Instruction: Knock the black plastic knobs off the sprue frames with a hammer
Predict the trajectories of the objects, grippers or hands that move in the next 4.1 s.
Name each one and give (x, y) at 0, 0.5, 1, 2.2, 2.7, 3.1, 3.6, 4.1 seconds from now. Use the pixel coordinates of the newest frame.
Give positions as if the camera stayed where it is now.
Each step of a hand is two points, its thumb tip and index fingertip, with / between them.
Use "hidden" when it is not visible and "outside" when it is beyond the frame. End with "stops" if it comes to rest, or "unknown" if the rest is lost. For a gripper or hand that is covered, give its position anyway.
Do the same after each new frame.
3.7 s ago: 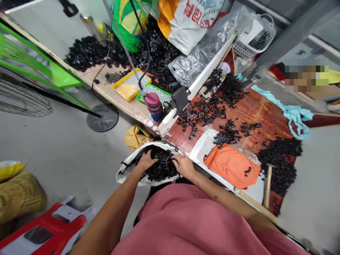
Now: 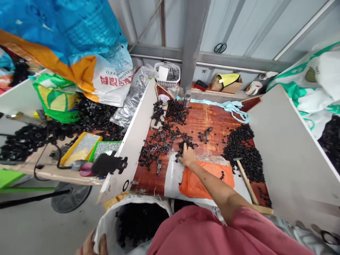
white woven sack: hidden hidden (118, 245) (118, 245) (118, 245) (118, 245) (118, 245) (128, 237)
large bunch of black sprue frames: (166, 138) (166, 137) (165, 140) (166, 139) (170, 129) (164, 163) outside (124, 238)
right hand: (179, 158)/(184, 145) (176, 115)/(178, 112) (171, 111)/(175, 110) (164, 130)/(161, 131) (175, 124)/(172, 126) (167, 160)/(164, 153) outside (152, 229)/(150, 222)

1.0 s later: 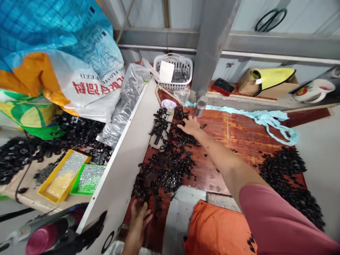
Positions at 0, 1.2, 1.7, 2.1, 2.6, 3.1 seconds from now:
white woven sack: (133, 250) (133, 250) (133, 250) (133, 250) (133, 250) outside
large bunch of black sprue frames: (167, 161) (167, 168) (170, 176) outside outside outside
left hand: (146, 201)/(139, 198) (156, 168)/(165, 165) (159, 181)/(164, 169) outside unknown
right hand: (177, 124)/(183, 120) (163, 161)/(161, 158) (177, 183)/(174, 173) outside unknown

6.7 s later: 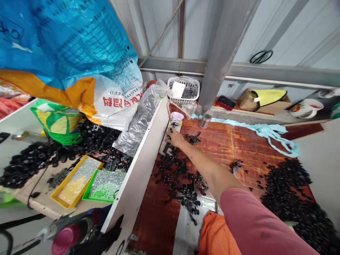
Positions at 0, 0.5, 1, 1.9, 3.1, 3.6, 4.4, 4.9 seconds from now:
medium bunch of black sprue frames: (180, 177) (181, 181) (184, 181) (182, 187) outside outside hidden hidden
right hand: (167, 140)/(168, 133) (174, 168)/(174, 167) (188, 140)/(190, 134) (173, 174)/(171, 170) unknown

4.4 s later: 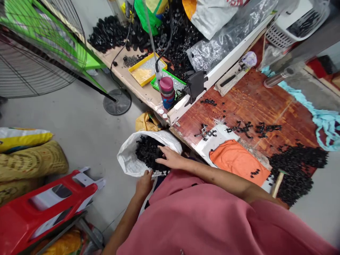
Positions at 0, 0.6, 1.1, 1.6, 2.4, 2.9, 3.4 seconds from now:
white woven sack: (149, 152) (162, 151) (168, 151) (178, 142) (213, 128) stops
small bunch of black sprue frames: (206, 132) (206, 132) (206, 132) (206, 132) (212, 136) (210, 100) (218, 99)
small bunch of black sprue frames: (256, 129) (256, 129) (256, 129) (256, 129) (238, 131) (239, 127) (251, 124)
left hand: (153, 180)/(154, 172) (163, 175)/(161, 178) (175, 171)/(173, 170) (174, 153)/(170, 150) (203, 135)/(206, 133) (208, 106)/(211, 102) (222, 102)/(217, 100)
right hand: (158, 161)/(158, 151) (183, 166)/(186, 165) (182, 167)/(178, 166) (224, 135)/(222, 129) (239, 135)/(249, 120) (246, 128)/(247, 124) (257, 121)/(256, 119)

